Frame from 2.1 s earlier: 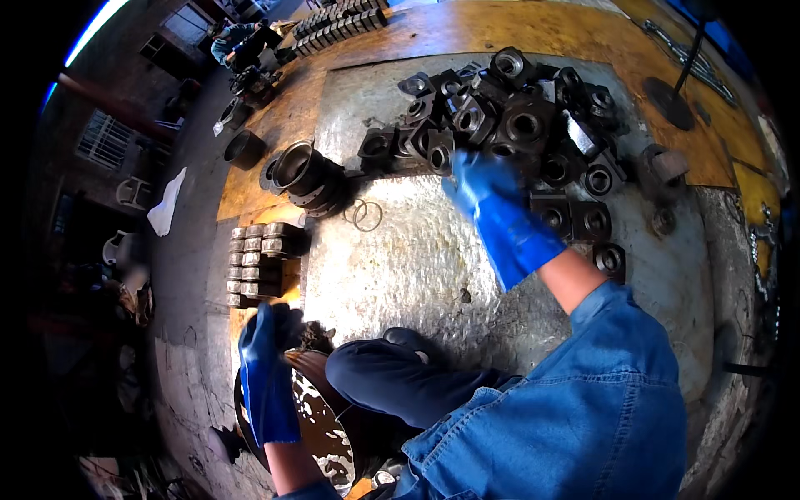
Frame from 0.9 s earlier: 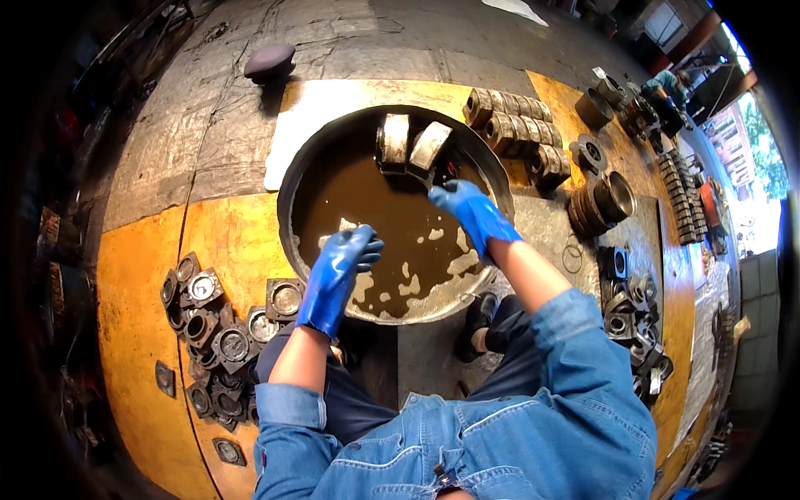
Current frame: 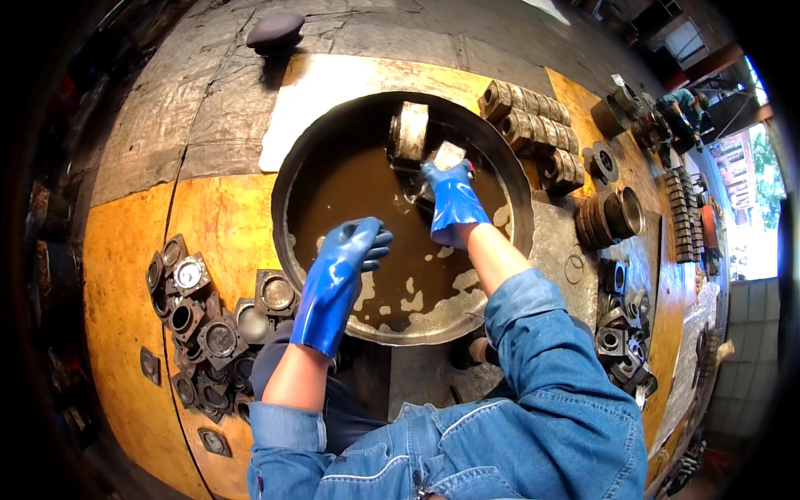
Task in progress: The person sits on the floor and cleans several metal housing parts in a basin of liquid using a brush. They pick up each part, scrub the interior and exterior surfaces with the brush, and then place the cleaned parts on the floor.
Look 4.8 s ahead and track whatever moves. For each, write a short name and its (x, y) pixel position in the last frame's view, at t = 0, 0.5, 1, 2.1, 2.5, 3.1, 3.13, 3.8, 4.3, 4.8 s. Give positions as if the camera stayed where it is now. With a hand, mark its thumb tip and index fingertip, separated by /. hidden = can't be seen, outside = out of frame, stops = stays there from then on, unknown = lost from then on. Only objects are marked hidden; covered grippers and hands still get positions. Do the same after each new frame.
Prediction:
square metal bearing housing: (441, 169) (402, 225) (392, 253) (396, 229) (390, 230) (384, 241) (384, 240) (368, 236) stops
thin metal pick tool: hidden hidden hidden (428, 267) (441, 224) (414, 256) (413, 256) (395, 256) (392, 260) (400, 260)
left hand: (369, 220)/(376, 231) (361, 221)/(367, 226) (387, 245)/(390, 244) (409, 242)/(420, 254) (406, 251)/(373, 213) (385, 266)/(364, 231) (383, 267)/(362, 233) (372, 245)/(339, 232) (357, 229)/(340, 227) (359, 226)/(352, 230)
right hand: (420, 162)/(450, 157) (380, 228)/(409, 212) (459, 283)/(473, 271) (455, 293)/(451, 259) (452, 244)/(449, 248) (427, 278)/(427, 277) (428, 282)/(425, 277) (418, 280)/(418, 277) (417, 284)/(418, 284) (421, 285)/(420, 284)

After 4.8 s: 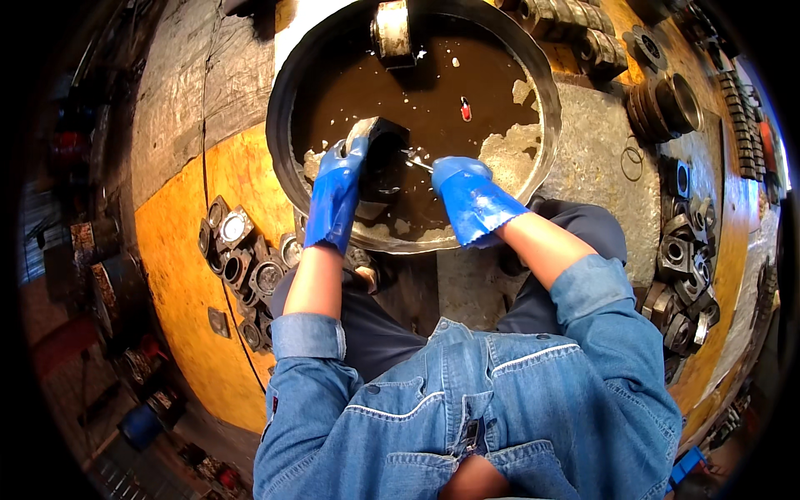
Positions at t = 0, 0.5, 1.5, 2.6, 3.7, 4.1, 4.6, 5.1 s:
square metal bearing housing: (378, 150) (373, 154) (373, 153) (370, 149) (355, 156) (361, 151) stops
paintbrush with red-tipped handle: (465, 110) (465, 110) (465, 110) (465, 110) (371, 140) (400, 126) (434, 129) (395, 138)
thin metal pick tool: (420, 162) (411, 169) (412, 180) hidden hidden hidden hidden hidden
left hand: (358, 137)/(359, 142) (357, 139)/(356, 145) (359, 141)/(352, 145) (344, 141)/(355, 145) (328, 155)/(335, 148) (324, 138)/(353, 147) (329, 146)/(341, 148) (326, 147)/(338, 142)
right hand: (446, 187)/(448, 185) (440, 188)/(440, 187) (445, 198)/(444, 194) (507, 138)/(504, 110) (374, 138)/(368, 138) (396, 117)/(385, 118) (440, 114)/(438, 125) (413, 117)/(405, 114)

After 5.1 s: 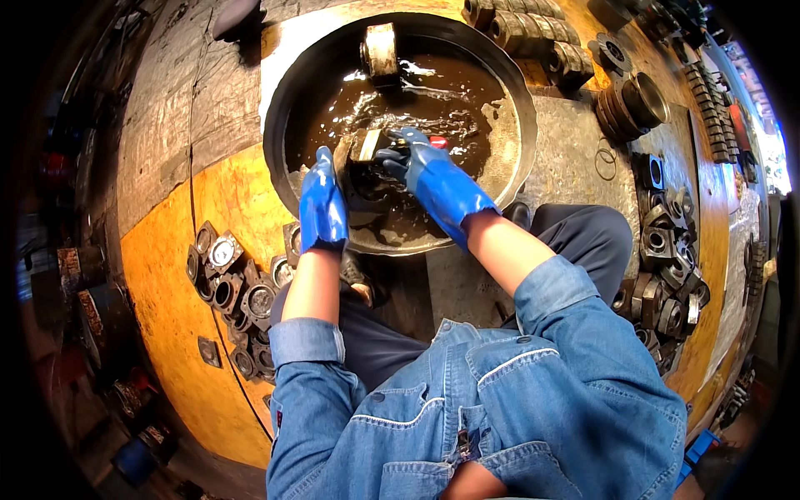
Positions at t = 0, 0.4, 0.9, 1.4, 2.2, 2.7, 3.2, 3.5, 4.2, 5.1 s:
paintbrush with red-tipped handle: (391, 146) (392, 198) (415, 151) (386, 196) (423, 165) (385, 172) (354, 167) (360, 185) (357, 194) (371, 160)
right hand: (404, 131)/(395, 129) (380, 202)/(375, 202) (423, 143)/(418, 157) (389, 186)/(376, 189) (410, 160)/(410, 175) (401, 162)/(393, 158) (364, 156)/(357, 158) (394, 175)/(393, 161) (360, 188)/(361, 185) (368, 174)/(351, 172)

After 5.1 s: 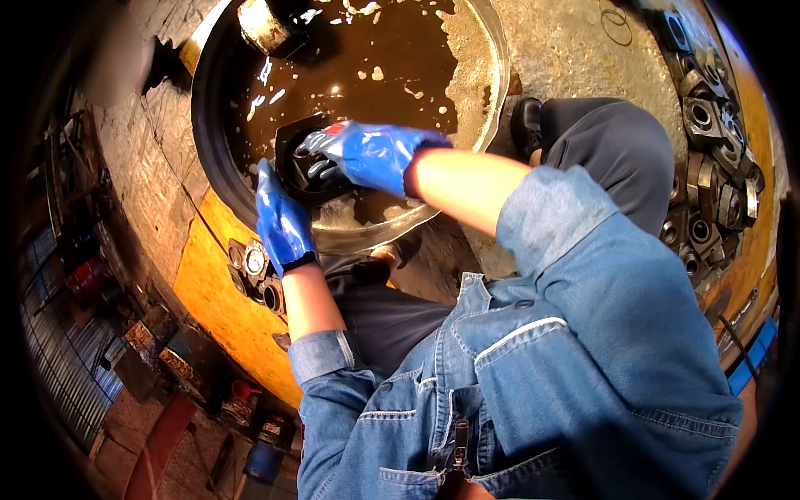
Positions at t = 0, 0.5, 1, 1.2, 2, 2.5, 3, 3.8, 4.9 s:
paintbrush with red-tipped handle: (315, 142) (321, 160) (326, 174) (311, 137) (317, 125) (311, 159) (323, 178) (328, 118) (326, 160)
left hand: (277, 164)/(278, 158) (268, 164)/(281, 149) (275, 163)/(286, 148) (271, 159)/(288, 145) (272, 160)/(288, 149) (272, 164)/(283, 149) (272, 158)/(291, 143) (275, 157)/(291, 145) (284, 148)/(303, 136)
right hand: (320, 157)/(304, 162) (351, 167)/(352, 152) (334, 166)/(338, 159) (321, 145)/(326, 146) (335, 142)/(327, 134) (339, 182)/(333, 172) (346, 181)/(344, 175) (322, 153)/(319, 132) (330, 164)/(336, 160)

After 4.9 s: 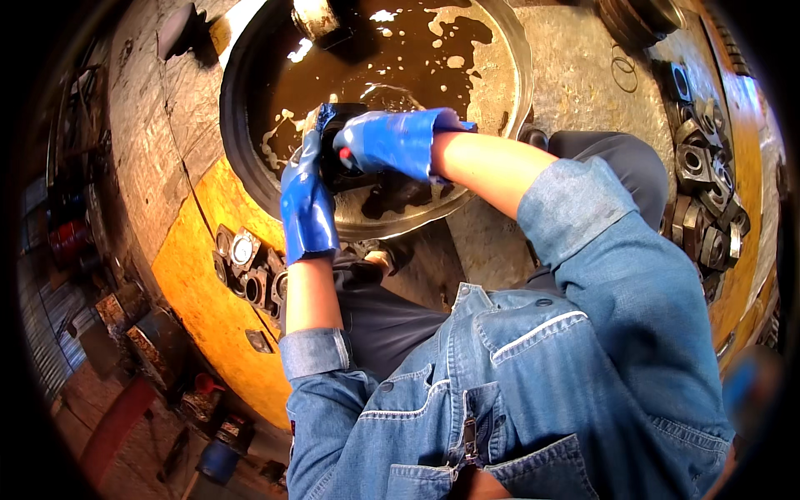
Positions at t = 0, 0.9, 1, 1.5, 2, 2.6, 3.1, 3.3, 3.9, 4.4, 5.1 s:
square metal bearing housing: (340, 144) (342, 135) (338, 137) (340, 132) (337, 133) (342, 128) (353, 121) (349, 124) (353, 121) (349, 122) (354, 116)
paintbrush with red-tipped handle: (344, 154) (361, 155) (377, 172) (367, 131) (393, 141) (367, 97) (385, 122) (386, 118) (371, 119) (382, 120) (380, 115)
left hand: (311, 131)/(328, 126) (327, 128)/(332, 136) (325, 131)/(333, 136) (332, 125)/(338, 128) (330, 123)/(331, 107) (339, 121)/(336, 104) (346, 116)/(342, 118) (345, 115)/(339, 111) (345, 116)/(340, 119) (343, 115)/(341, 116) (345, 117)/(345, 115)
right hand: (347, 157)/(352, 156) (371, 157)/(372, 148) (365, 168)/(365, 152) (358, 150)/(358, 143) (381, 126)/(364, 122) (351, 121)/(360, 124) (388, 131)/(382, 114) (380, 118)/(376, 107) (364, 144)/(379, 142) (372, 126)/(369, 111) (375, 140)/(388, 137)

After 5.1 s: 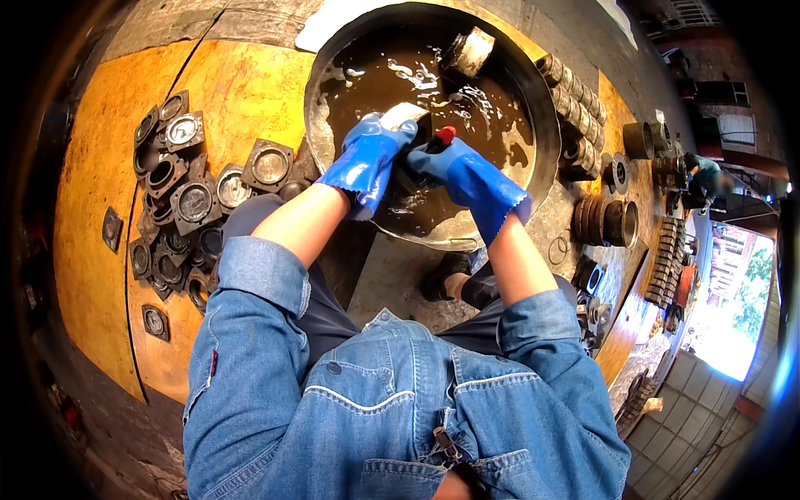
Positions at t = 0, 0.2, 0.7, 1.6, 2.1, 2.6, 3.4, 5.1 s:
square metal bearing housing: (406, 131) (404, 133) (401, 130) (424, 147) (426, 163) (414, 164) (414, 164) (405, 164)
paintbrush with red-tipped handle: (430, 150) (412, 152) (465, 156) (482, 160) (481, 163) (469, 168) (469, 169) (438, 120)
left hand: (404, 126)/(397, 123) (406, 127)/(400, 121) (407, 123)/(408, 113) (406, 164)/(402, 134) (409, 173)/(415, 143) (423, 130)/(415, 111) (393, 83)/(407, 96) (424, 174)/(426, 182)
right hand: (411, 161)/(416, 167) (402, 168)/(414, 163) (466, 144)/(458, 147) (497, 155)/(488, 156) (499, 155)/(494, 159) (465, 157)/(457, 161) (454, 173)/(454, 166) (447, 111)/(438, 117)

